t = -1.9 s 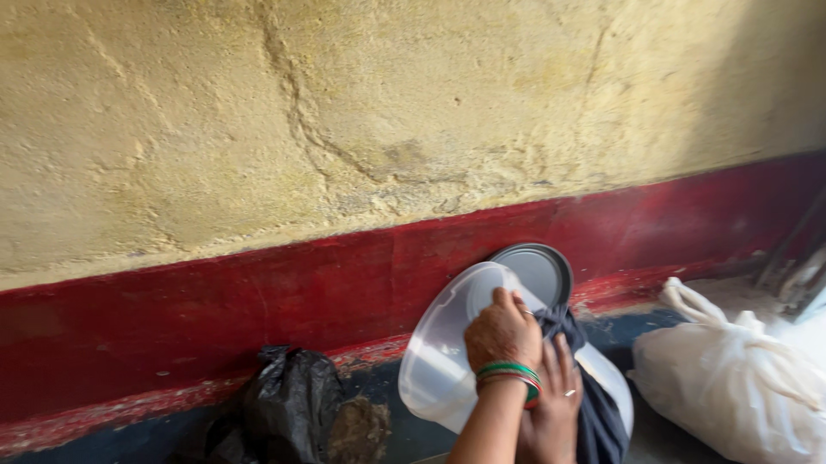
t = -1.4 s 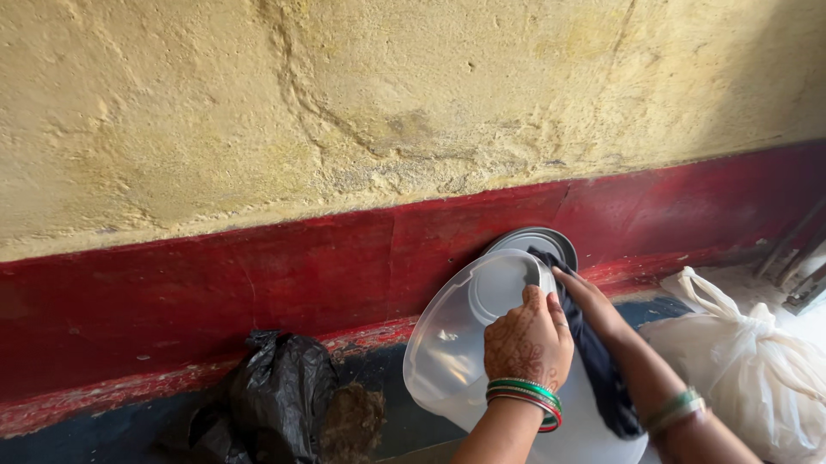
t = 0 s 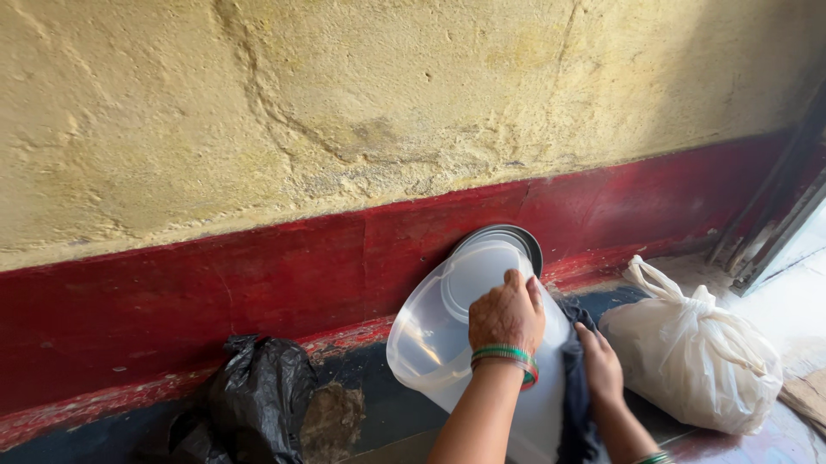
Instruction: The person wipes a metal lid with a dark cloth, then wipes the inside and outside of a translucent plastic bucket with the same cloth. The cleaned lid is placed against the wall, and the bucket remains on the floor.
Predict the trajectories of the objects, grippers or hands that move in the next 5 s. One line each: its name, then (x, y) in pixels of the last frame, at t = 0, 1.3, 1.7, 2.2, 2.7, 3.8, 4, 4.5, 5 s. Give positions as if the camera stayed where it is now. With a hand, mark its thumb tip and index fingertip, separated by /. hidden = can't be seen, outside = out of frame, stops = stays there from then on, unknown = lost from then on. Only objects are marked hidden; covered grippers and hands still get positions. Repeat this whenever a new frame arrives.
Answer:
translucent plastic bucket: (484, 354) (498, 344) (487, 345) (493, 348) (485, 355) (481, 381) (480, 376) (473, 347) (470, 358)
dark cloth: (577, 380) (580, 321) (548, 265) (566, 318) (582, 338) (591, 396) (575, 366) (554, 303) (537, 281)
left hand: (533, 278)/(517, 291) (635, 320)/(549, 316) (595, 275)/(537, 300) (622, 298)/(538, 304) (588, 274)/(529, 301) (535, 266)/(545, 331) (545, 278)/(538, 338) (625, 302)/(542, 323) (579, 266)/(533, 306)
right hand: (585, 329)/(579, 327) (569, 255)/(552, 252) (553, 289)/(548, 279) (557, 281)/(549, 268) (545, 307)/(540, 290) (530, 349)/(542, 323) (519, 344)/(538, 314) (540, 265)/(526, 271) (543, 307)/(525, 298)

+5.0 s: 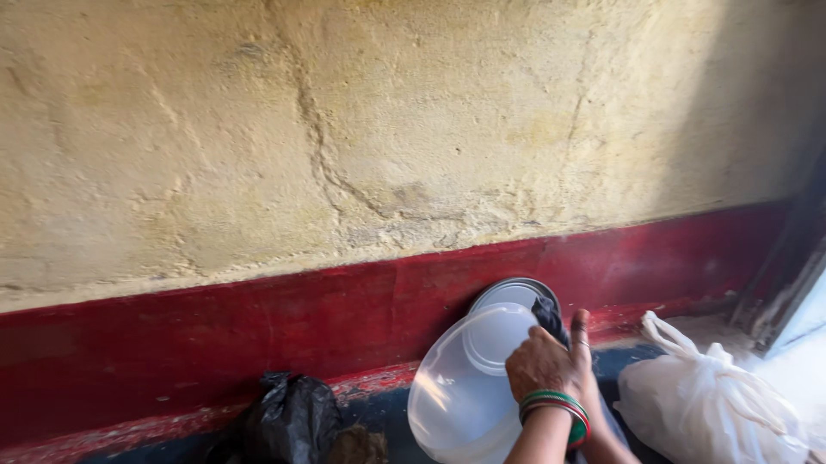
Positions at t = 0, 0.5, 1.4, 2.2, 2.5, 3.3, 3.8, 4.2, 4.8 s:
translucent plastic bucket: (490, 393) (491, 390) (496, 391) (511, 403) (498, 399) (525, 405) (512, 400) (520, 395) (523, 403)
dark cloth: (552, 329) (569, 344) (607, 414) (600, 403) (592, 426) (624, 438) (592, 426) (620, 442) (626, 430)
left hand: (586, 312)/(547, 348) (615, 337)/(550, 354) (537, 318)/(531, 334) (564, 326)/(553, 337) (532, 317)/(522, 335) (589, 347)/(578, 365) (575, 334)/(567, 346) (570, 330)/(562, 347) (597, 351)/(588, 365)
right hand: (558, 353)/(541, 345) (560, 345)/(557, 327) (541, 394)/(562, 360) (565, 358)/(571, 337) (578, 409)/(585, 385) (585, 341)/(571, 349) (599, 397)/(596, 382) (613, 392)/(599, 399) (595, 343)/(572, 357)

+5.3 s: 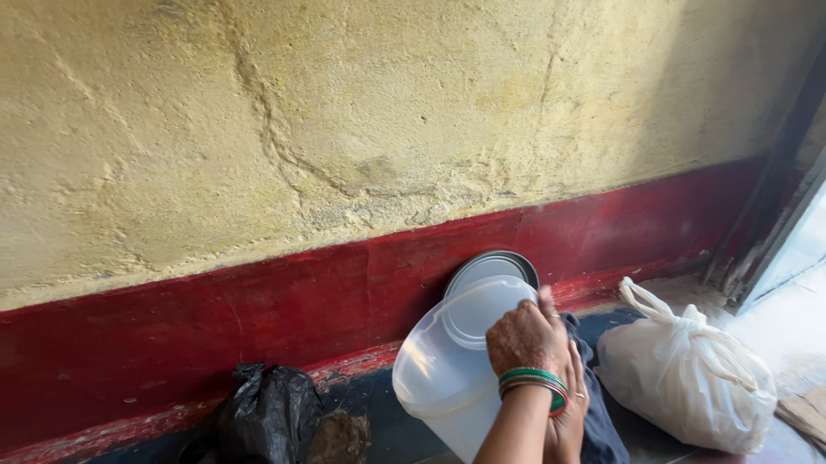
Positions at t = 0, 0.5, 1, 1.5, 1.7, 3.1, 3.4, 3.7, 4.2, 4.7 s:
translucent plastic bucket: (484, 376) (486, 374) (472, 375) (476, 368) (483, 364) (482, 378) (470, 373) stops
dark cloth: (592, 393) (572, 345) (578, 384) (542, 300) (559, 314) (581, 376) (583, 386) (564, 384) (572, 407) (577, 392)
left hand: (548, 291)/(535, 323) (618, 310)/(551, 335) (548, 280)/(521, 318) (590, 294)/(536, 325) (595, 294)/(541, 324) (534, 309)/(518, 325) (506, 288)/(498, 306) (507, 281)/(497, 299) (524, 303)/(512, 324) (511, 294)/(503, 316)
right hand: (558, 367)/(571, 338) (557, 313)/(549, 290) (546, 347)/(549, 303) (541, 295)/(531, 280) (540, 288)/(519, 284) (549, 302)/(533, 308) (534, 347)/(537, 322) (550, 363)/(559, 341) (556, 335)/(545, 335) (530, 363)/(540, 335)

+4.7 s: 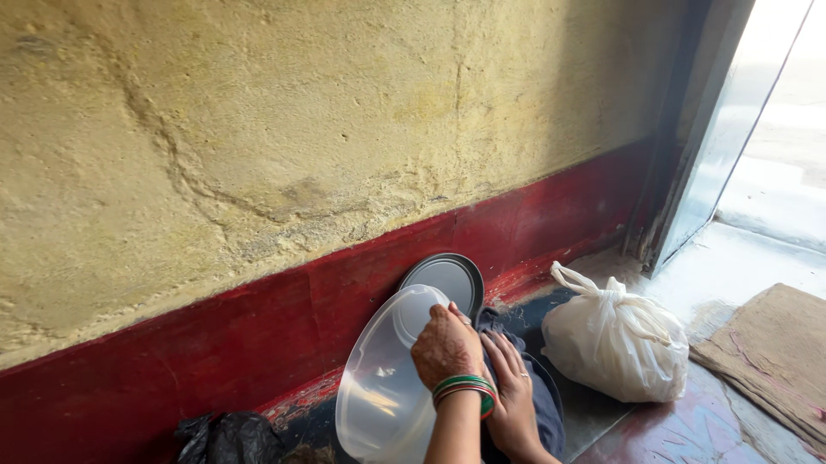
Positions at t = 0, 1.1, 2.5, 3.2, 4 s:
translucent plastic bucket: (423, 384) (424, 362) (428, 357) (432, 358) (421, 350)
dark cloth: (527, 384) (522, 369) (523, 354) (491, 334) (475, 313)
left hand: (451, 302)/(447, 324) (474, 306)/(466, 325) (490, 286)/(478, 327) (522, 330)/(467, 345) (523, 312)/(469, 335)
right hand: (479, 366)/(485, 335) (474, 322)/(477, 304) (494, 331)/(488, 302) (470, 291)/(461, 305) (460, 323)/(461, 300)

